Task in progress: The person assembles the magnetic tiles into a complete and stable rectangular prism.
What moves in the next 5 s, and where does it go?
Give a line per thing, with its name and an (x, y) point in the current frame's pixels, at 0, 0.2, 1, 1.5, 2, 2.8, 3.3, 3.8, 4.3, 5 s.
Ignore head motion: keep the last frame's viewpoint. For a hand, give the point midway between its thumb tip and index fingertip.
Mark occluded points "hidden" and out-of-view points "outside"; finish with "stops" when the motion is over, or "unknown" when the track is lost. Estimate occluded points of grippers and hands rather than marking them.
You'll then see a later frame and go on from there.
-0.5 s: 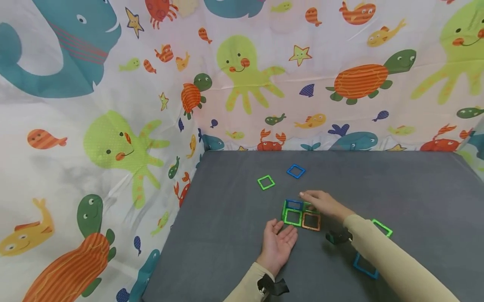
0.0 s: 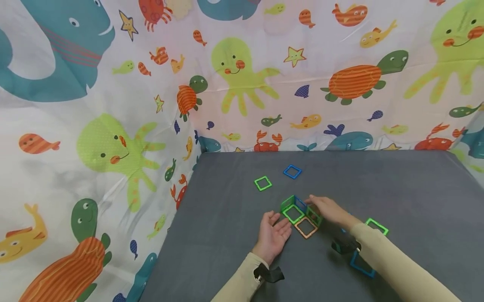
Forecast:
blue square magnetic tile: (293, 171) (293, 171) (293, 171) (293, 171) (293, 171) (293, 171) (294, 172) (294, 172) (293, 179) (289, 184)
left hand: (278, 213) (280, 208) (286, 201) (287, 203) (286, 203) (289, 181) (292, 175) (297, 177) (294, 183) (291, 184)
right hand: (306, 199) (311, 205) (310, 212) stops

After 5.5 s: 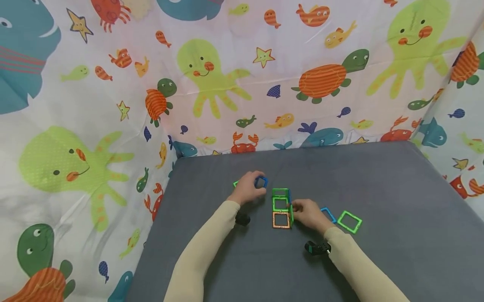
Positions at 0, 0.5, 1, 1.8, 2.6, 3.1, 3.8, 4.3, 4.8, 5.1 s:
blue square magnetic tile: (261, 182) (267, 196) (270, 198) stops
left hand: (266, 182) (271, 194) (274, 197) (273, 197) (274, 197) (274, 198) (274, 199) (275, 199) (275, 199) (267, 194)

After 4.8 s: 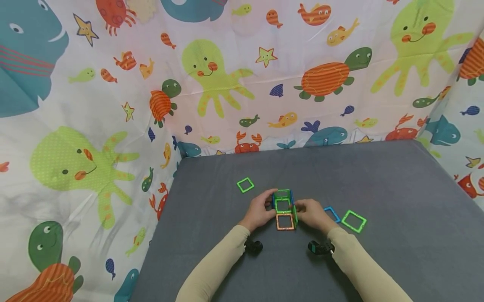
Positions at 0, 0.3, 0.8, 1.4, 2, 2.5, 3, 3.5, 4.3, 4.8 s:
green square magnetic tile: (245, 185) (245, 185) (249, 185) (248, 183) (251, 187) (259, 181) (282, 194) stops
left hand: (278, 198) (270, 194) (255, 185) (254, 183) (253, 186) (263, 182) (286, 192) (290, 199) stops

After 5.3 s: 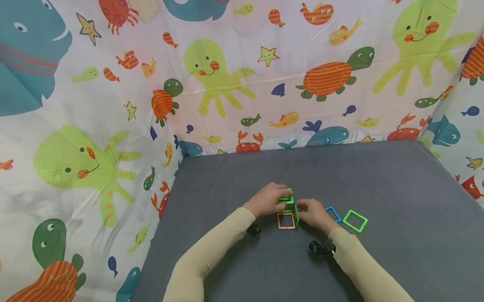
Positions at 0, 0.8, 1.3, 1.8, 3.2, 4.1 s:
left hand: (291, 198) (281, 196) (283, 196) (290, 199) (290, 198) (281, 181)
right hand: (294, 210) (294, 210) (294, 210) (293, 209) (296, 209) (305, 216)

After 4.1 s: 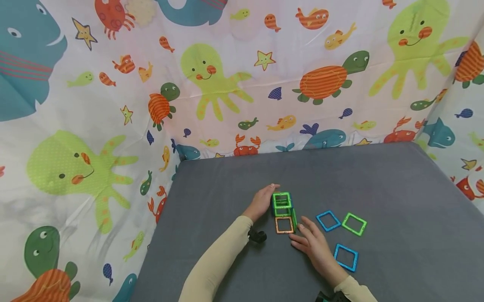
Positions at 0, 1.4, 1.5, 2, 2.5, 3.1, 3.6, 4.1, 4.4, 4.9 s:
blue square magnetic tile: (274, 206) (271, 220) (271, 220) (272, 222) stops
green square magnetic tile: (281, 200) (271, 207) (271, 209) stops
left hand: (278, 184) (266, 198) (266, 200) (265, 210) stops
right hand: (303, 219) (302, 205) (301, 204) (297, 205) (295, 208) (294, 211) (292, 215) (315, 216) (323, 220) (322, 221)

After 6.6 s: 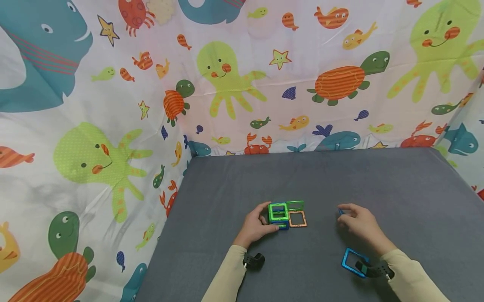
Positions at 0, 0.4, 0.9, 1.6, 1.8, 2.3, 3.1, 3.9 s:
blue square magnetic tile: (341, 214) (337, 210) (322, 213) (309, 212) stops
right hand: (339, 211) (336, 208) (320, 207) (310, 205) (309, 205) (307, 204) stops

